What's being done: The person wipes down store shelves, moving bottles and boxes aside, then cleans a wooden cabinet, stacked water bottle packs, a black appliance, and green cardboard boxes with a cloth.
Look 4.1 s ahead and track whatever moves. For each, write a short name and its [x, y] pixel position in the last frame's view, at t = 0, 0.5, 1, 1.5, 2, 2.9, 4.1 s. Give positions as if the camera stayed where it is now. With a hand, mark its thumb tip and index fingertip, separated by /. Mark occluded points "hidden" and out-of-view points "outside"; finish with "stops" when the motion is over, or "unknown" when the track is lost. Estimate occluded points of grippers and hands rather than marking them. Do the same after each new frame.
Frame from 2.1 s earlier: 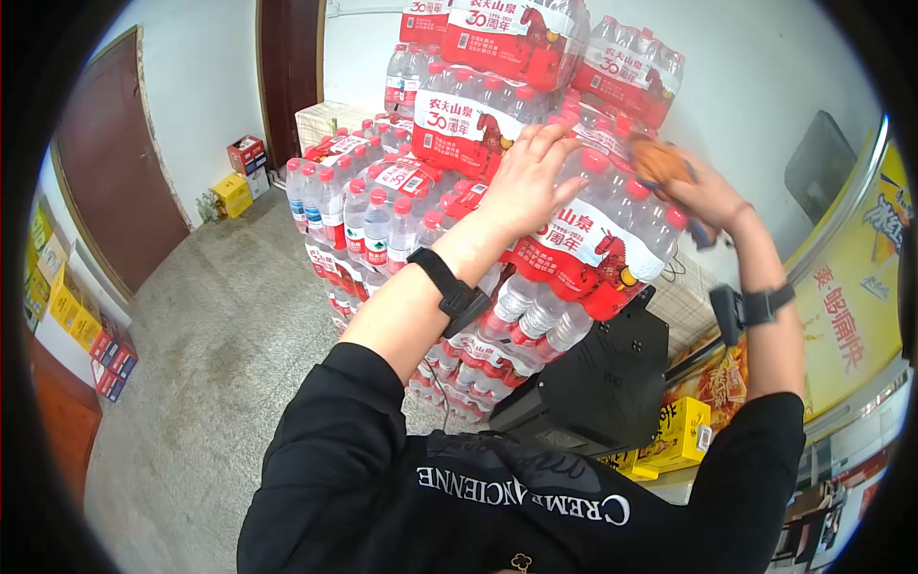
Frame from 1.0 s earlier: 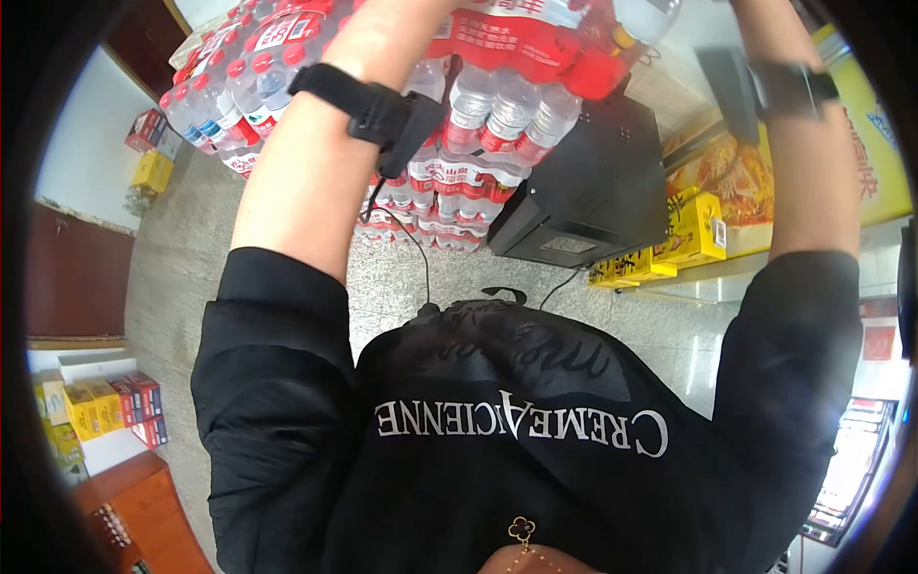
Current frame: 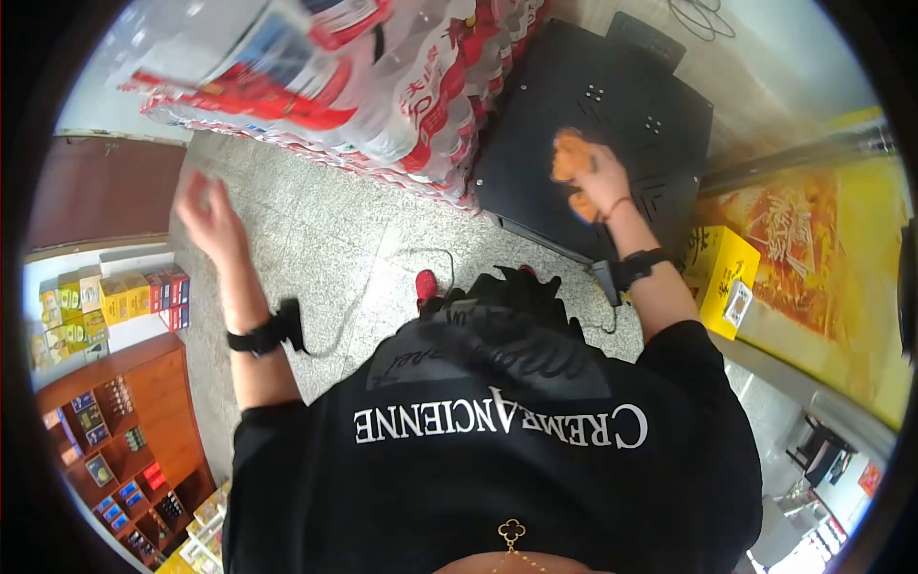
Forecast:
orange cloth with blue trim: [574, 166] [597, 160] [522, 155] [594, 92] [601, 66] [662, 88] [686, 171]
left hand: [220, 180]/[200, 173] [459, 212]/[452, 213] [465, 162]/[468, 179] [467, 164]/[465, 183] [467, 166]/[465, 179] [465, 171]/[461, 183] [464, 178]/[460, 190]
right hand: [577, 169]/[580, 146] [589, 188]/[591, 165] [516, 190]/[510, 168] [569, 107]/[575, 90] [587, 80]/[592, 69] [649, 89]/[657, 77] [665, 177]/[681, 163]

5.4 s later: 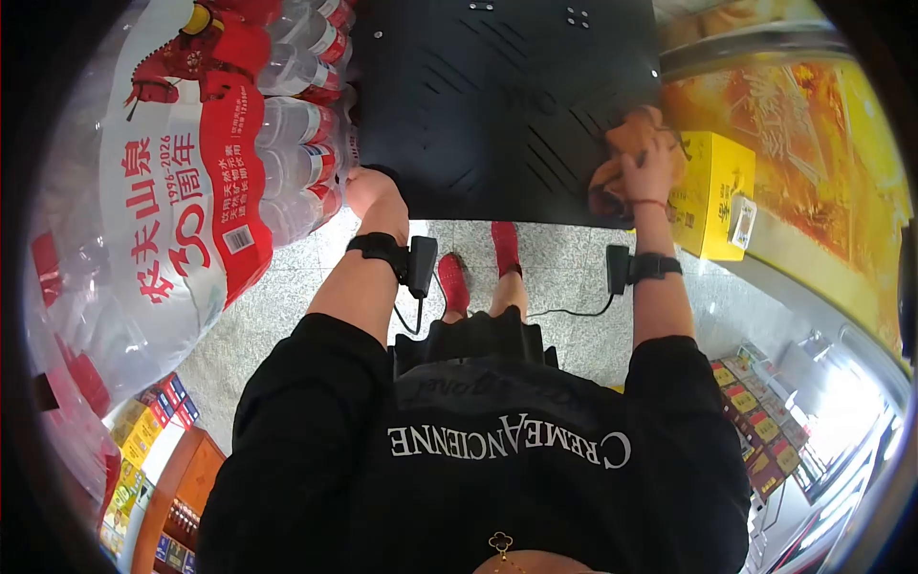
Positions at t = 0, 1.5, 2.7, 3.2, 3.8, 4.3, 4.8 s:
orange cloth with blue trim: [637, 155] [567, 29] outside [410, 109] [439, 159] [592, 181] [441, 212]
left hand: [351, 172]/[364, 180] [346, 174]/[358, 188] [348, 176]/[354, 188] [347, 178]/[363, 188] [362, 186]/[364, 181] [397, 312]/[389, 304] [411, 388]/[404, 386]
right hand: [617, 158]/[637, 133] [556, 49]/[545, 22] outside [423, 145]/[399, 122] [439, 202]/[425, 172] [582, 190]/[588, 156] [452, 245]/[429, 221]

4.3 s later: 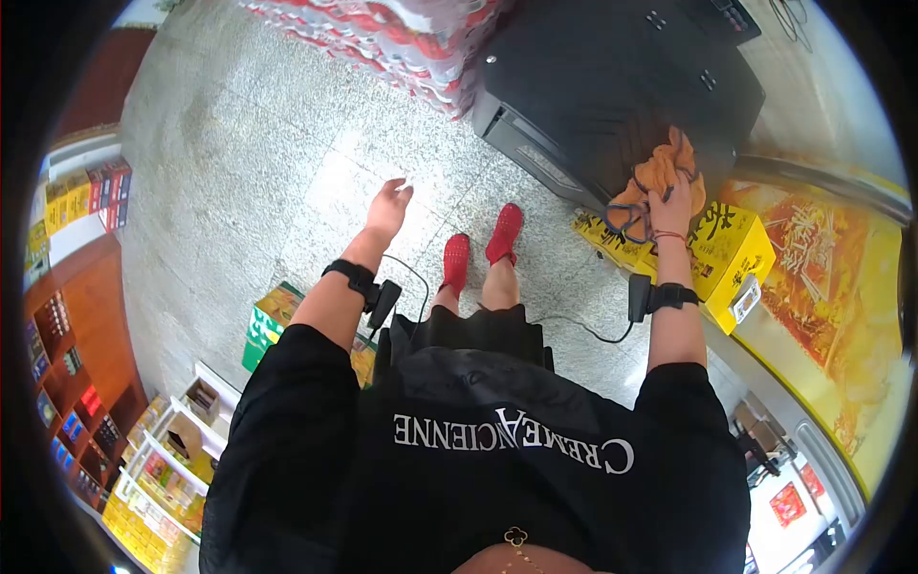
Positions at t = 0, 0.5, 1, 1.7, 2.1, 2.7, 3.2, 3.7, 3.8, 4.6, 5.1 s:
orange cloth with blue trim: [657, 187] [541, 114] [650, 215] [518, 141] [593, 199] [532, 155] [527, 163] [494, 142] [512, 162] [547, 183] [591, 207]
left hand: [408, 191]/[401, 184] [356, 287]/[349, 283] [430, 310]/[422, 303] [412, 262]/[412, 256] [398, 233]/[399, 226] [438, 250]/[439, 244] [434, 254]/[430, 249] stops
right hand: [644, 188]/[664, 166] [524, 149]/[523, 115] [629, 225]/[646, 200] [518, 165]/[504, 151] [579, 207]/[577, 197] [531, 176]/[517, 165] [533, 185]/[522, 172] [497, 161]/[493, 149] [512, 177]/[507, 165] [547, 203]/[541, 190] [587, 222]/[580, 211]

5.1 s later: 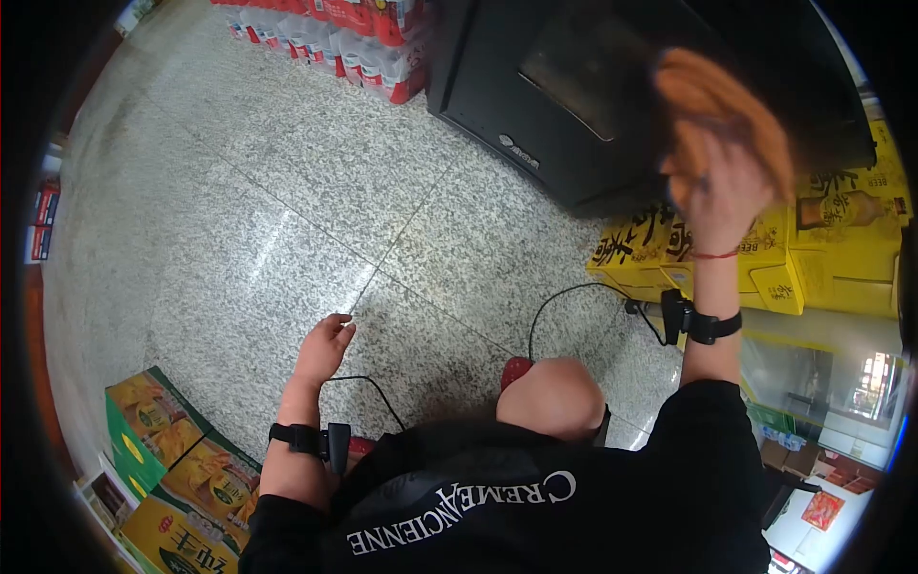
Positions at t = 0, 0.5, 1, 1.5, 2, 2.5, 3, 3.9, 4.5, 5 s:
orange cloth with blue trim: [720, 123] [574, 192] [536, 73] [493, 126] outside [882, 245] hidden hidden hidden hidden
left hand: [352, 327]/[347, 320] [361, 330]/[355, 322] [360, 330]/[353, 323] [358, 336]/[351, 329] [367, 360]/[362, 350] [284, 430]/[278, 401] unknown
right hand: [704, 174]/[703, 135] [569, 218]/[563, 202] [521, 101]/[507, 77] [485, 148]/[476, 134] [571, 28]/[557, 11] [878, 273]/[879, 226] unknown

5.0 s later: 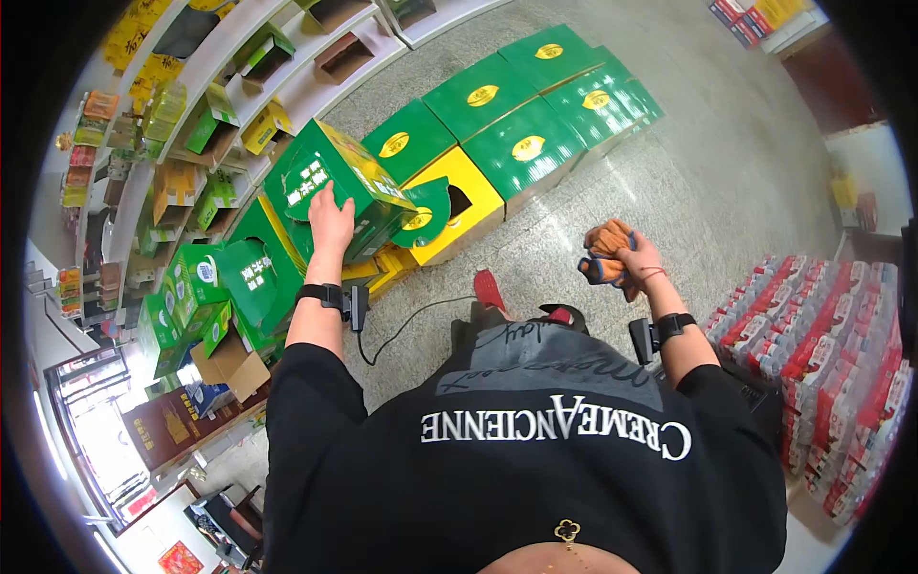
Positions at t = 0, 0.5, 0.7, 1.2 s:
orange cloth with blue trim: [608, 254] [504, 152] [499, 133] [612, 89]
left hand: [349, 200]/[328, 182] [344, 177]/[325, 165] [343, 181]/[328, 169] [349, 173]/[332, 168]
right hand: [619, 251]/[622, 234] [508, 149]/[507, 130] [487, 157]/[477, 142] [597, 94]/[597, 81]

